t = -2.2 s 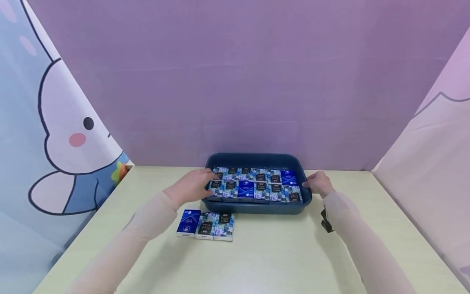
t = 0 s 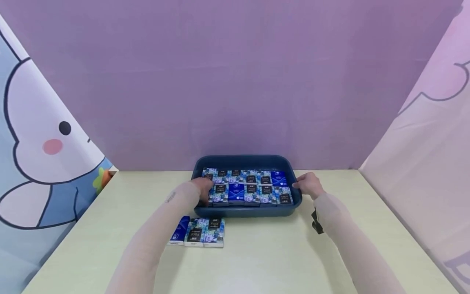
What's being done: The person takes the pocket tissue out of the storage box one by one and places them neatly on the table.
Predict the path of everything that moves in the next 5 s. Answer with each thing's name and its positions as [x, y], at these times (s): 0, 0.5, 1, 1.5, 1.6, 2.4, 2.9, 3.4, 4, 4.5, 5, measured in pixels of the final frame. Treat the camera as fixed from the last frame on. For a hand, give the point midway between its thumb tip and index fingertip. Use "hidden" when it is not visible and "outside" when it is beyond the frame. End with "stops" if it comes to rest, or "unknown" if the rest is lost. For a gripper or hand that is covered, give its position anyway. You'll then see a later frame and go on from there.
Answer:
floral blue pocket tissue pack: [210, 194] [210, 194] [209, 194] [206, 189] [206, 189] [215, 205] [228, 222] [235, 240] [237, 248] [237, 247] [237, 241]
left hand: [209, 199] [209, 199] [208, 195] [209, 185] [209, 186] [219, 202] [231, 221] [238, 240] [241, 248] [241, 247] [239, 241]

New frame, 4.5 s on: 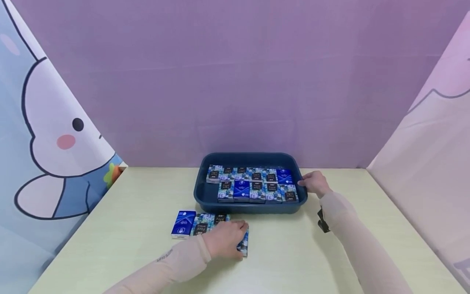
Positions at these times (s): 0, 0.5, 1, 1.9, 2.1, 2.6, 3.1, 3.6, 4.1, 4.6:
floral blue pocket tissue pack: [242, 242] [242, 236] [240, 231] [240, 229] [240, 228] [240, 229] [236, 227] stops
left hand: [245, 242] [243, 237] [239, 232] [238, 231] [238, 231] [240, 232] [236, 216] [225, 192] [229, 190] [229, 191]

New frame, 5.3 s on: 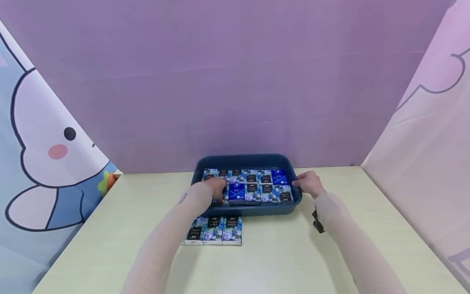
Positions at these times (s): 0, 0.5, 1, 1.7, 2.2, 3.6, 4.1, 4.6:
floral blue pocket tissue pack: [225, 193] [225, 193] [224, 193] [224, 193] [223, 191] [252, 228] [258, 242] [258, 245]
left hand: [225, 196] [224, 199] [225, 195] [223, 197] [223, 192] [253, 228] [260, 241] [260, 245]

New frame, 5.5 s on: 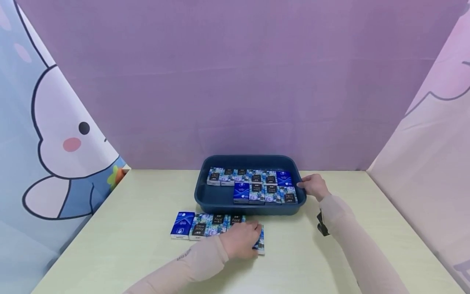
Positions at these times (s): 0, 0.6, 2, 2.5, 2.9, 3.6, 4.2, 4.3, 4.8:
floral blue pocket tissue pack: [258, 240] [258, 235] [258, 230] [258, 230] [254, 227] stops
left hand: [259, 241] [257, 235] [255, 231] [256, 232] [247, 223] [240, 180] [241, 187] stops

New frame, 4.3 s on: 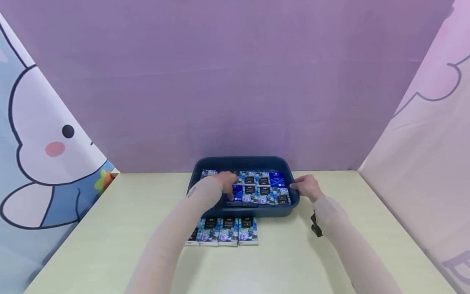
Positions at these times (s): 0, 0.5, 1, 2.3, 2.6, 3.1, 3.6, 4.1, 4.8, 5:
dark blue pocket tissue pack: [236, 194] [237, 193] [237, 193] [238, 193] [238, 193] [237, 190] [237, 191] [243, 198] [261, 219] [268, 226]
left hand: [235, 190] [237, 192] [236, 199] [236, 200] [235, 198] [236, 193] [236, 194] [241, 204] [262, 221] [268, 228]

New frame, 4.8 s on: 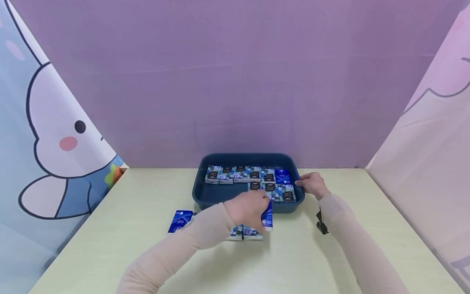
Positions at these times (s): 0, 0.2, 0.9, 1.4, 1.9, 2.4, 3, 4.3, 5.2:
dark blue pocket tissue pack: [266, 215] [272, 222] [284, 248] [282, 249] [280, 240] [277, 233] [276, 227] [272, 226] [272, 226]
left hand: [266, 217] [272, 224] [285, 249] [283, 249] [279, 241] [275, 234] [274, 231] [273, 232] [256, 181]

